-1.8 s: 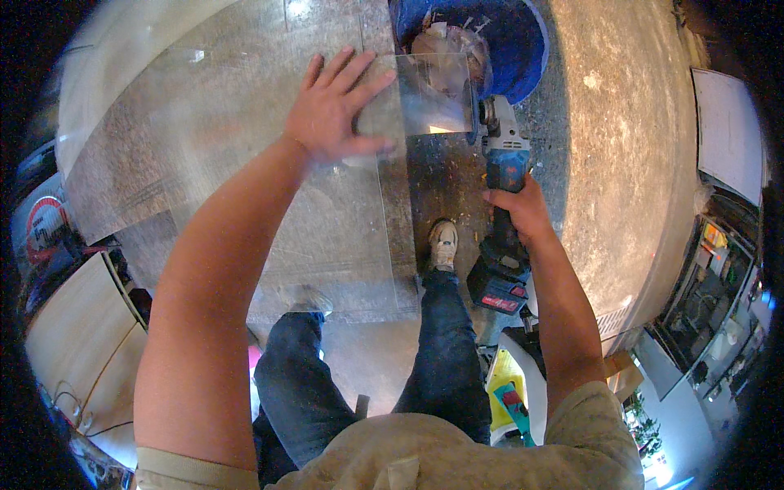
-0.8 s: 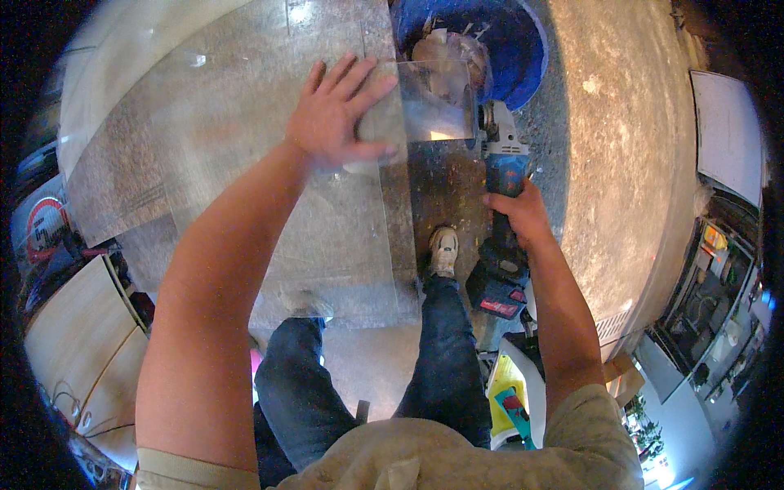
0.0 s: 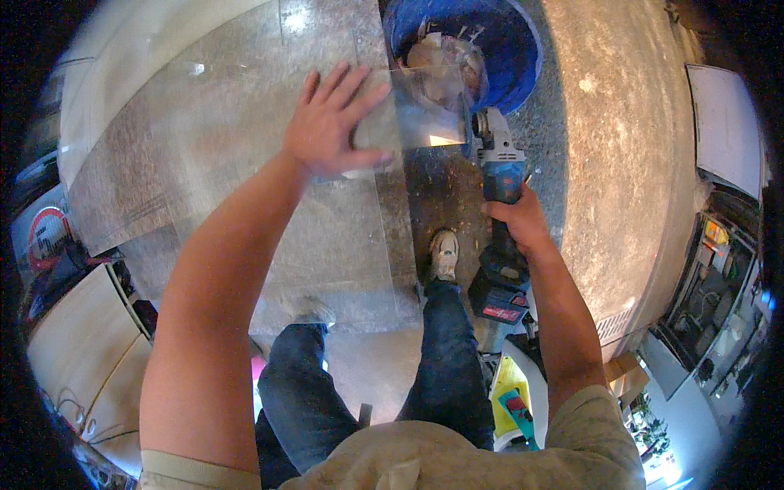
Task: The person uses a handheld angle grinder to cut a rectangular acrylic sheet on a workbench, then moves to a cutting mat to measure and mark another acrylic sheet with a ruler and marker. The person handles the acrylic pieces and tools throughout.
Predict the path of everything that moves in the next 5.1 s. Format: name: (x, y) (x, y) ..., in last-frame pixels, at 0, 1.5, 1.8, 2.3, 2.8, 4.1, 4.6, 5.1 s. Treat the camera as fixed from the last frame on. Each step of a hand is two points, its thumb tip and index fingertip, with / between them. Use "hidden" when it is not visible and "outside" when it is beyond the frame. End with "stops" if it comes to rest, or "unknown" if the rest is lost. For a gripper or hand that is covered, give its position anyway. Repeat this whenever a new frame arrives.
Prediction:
blue cordless angle grinder: (502, 203) (502, 179) (503, 185) (503, 198) (502, 200) (500, 175) (501, 195) (501, 195)
right hand: (486, 206)/(496, 188) (485, 184)/(494, 166) (486, 190)/(495, 170) (486, 201)/(497, 185) (484, 203)/(495, 184) (483, 179)/(493, 161) (485, 199)/(494, 180) (484, 200)/(495, 180)

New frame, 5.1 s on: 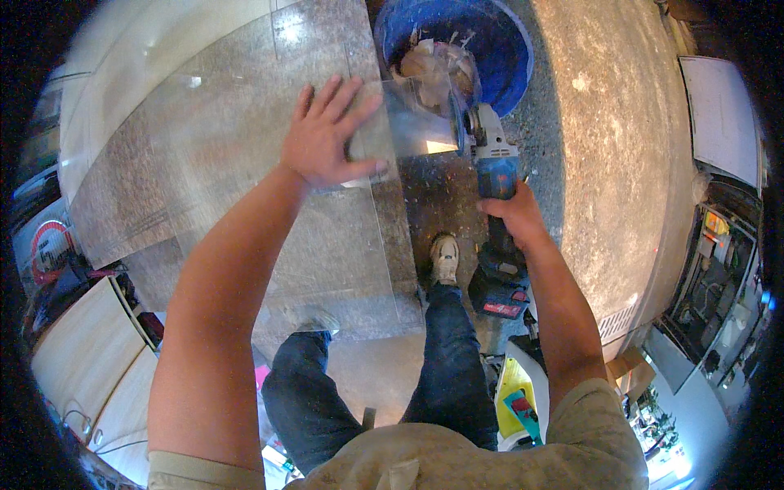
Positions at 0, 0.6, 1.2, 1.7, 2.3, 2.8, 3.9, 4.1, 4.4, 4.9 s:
blue cordless angle grinder: (497, 198) (498, 197) (499, 225) (500, 243) (499, 220) (498, 196) (496, 156) (496, 151) (494, 140) (502, 146)
right hand: (480, 204)/(491, 184) (481, 202)/(492, 181) (483, 230)/(493, 205) (482, 246)/(493, 226) (483, 224)/(493, 204) (483, 203)/(495, 185) (479, 161)/(490, 144) (478, 155)/(490, 140) (477, 144)/(484, 129) (484, 151)/(496, 133)

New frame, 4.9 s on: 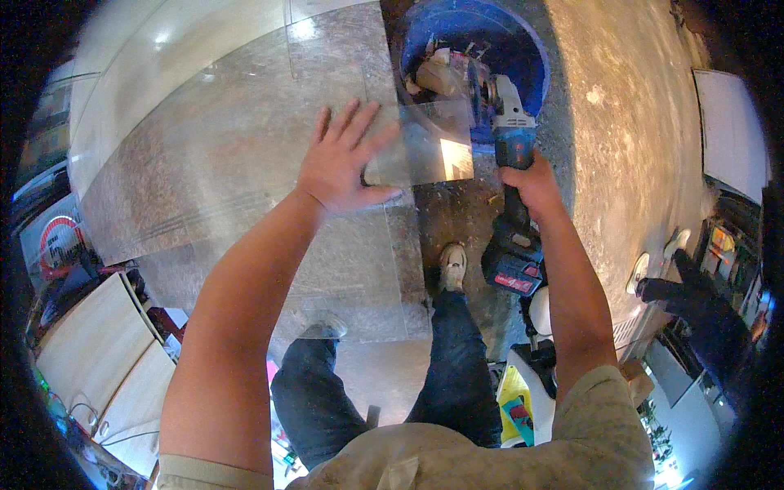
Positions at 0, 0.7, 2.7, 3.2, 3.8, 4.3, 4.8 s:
blue cordless angle grinder: (513, 168) (549, 288) (346, 99) (365, 87) (396, 70) (315, 126) (315, 126)
small clear rectangular acrylic sheet: (401, 145) (393, 164) (258, 411) (254, 399) (224, 413) (245, 449) outside
left hand: (390, 190)/(395, 125) (364, 221)/(375, 142) (289, 434)/(246, 416) (282, 427)/(238, 408) (264, 428)/(210, 411) (296, 455)/(229, 444) outside
right hand: (496, 173)/(508, 153) (534, 284)/(560, 263) (323, 108)/(332, 103) (338, 80)/(348, 80) (367, 65)/(400, 59) (267, 473)/(268, 444) outside/(534, 467)

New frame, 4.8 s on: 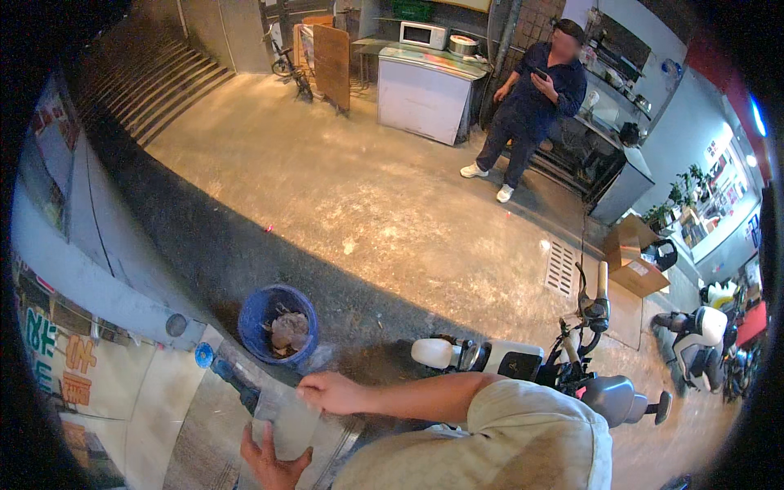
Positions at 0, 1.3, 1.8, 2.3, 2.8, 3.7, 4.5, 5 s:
small clear rectangular acrylic sheet: (285, 423) (211, 419) (214, 420) (216, 418) (245, 436) outside outside outside
left hand: (309, 450)/(264, 423) (254, 436)/(187, 394) (258, 441)/(192, 395) (259, 442)/(197, 393) (284, 465)/(218, 437) outside outside unknown
right hand: (297, 394)/(304, 396) (201, 394)/(168, 354) (203, 399)/(168, 357) (205, 392)/(174, 356) (215, 379)/(228, 381) outside (296, 430)/(290, 423) unknown

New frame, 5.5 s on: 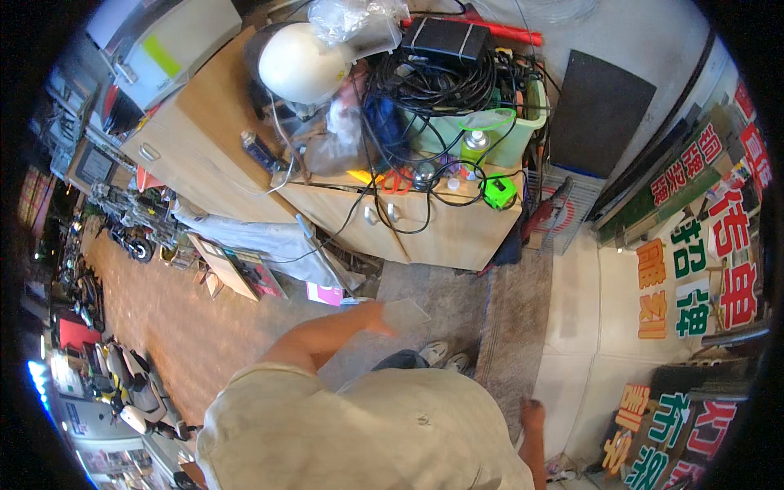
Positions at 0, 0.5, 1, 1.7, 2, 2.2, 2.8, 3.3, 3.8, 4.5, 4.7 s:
small clear rectangular acrylic sheet: (398, 317) (388, 318) (386, 311) (551, 277) (604, 247) (605, 232) hidden hidden hidden hidden hidden
glass door with red lettering and green push sticker: (750, 184) (750, 184) (750, 184) hidden hidden hidden hidden (756, 206) stops
left hand: (393, 341)/(385, 307) (386, 346)/(371, 313) (374, 340)/(368, 321) (523, 290)/(524, 259) (589, 259)/(579, 227) (600, 245)/(582, 219) unknown
right hand: (523, 396)/(523, 402) (523, 345)/(528, 347) (481, 312)/(490, 312) unknown

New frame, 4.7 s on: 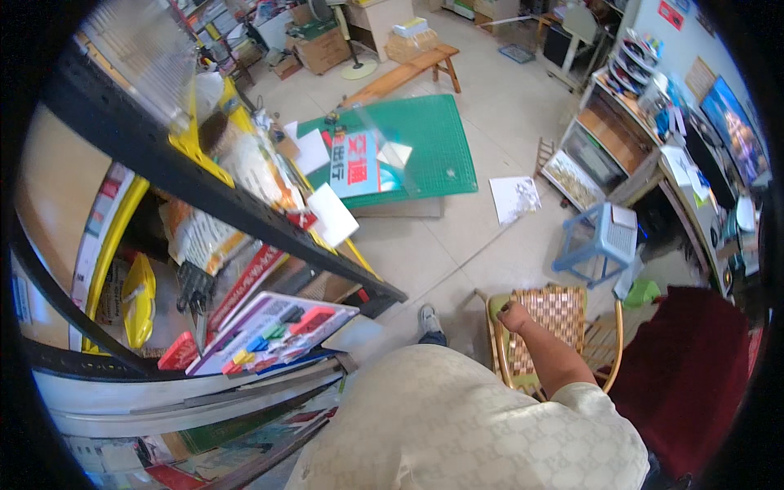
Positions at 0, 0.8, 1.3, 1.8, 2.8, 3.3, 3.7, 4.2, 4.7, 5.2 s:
small clear rectangular acrylic sheet: hidden hidden (443, 212) (441, 136) (437, 110) (435, 95) (429, 90) (386, 99) (236, 386) (228, 447)
right hand: (497, 314)/(502, 310) (524, 262)/(529, 269) (608, 246)/(610, 249) (575, 150)/(577, 153) (403, 54)/(402, 60) (423, 83)/(418, 100) (425, 85)/(429, 91) (395, 85)/(390, 105) (245, 368)/(246, 385) (215, 426)/(224, 434)

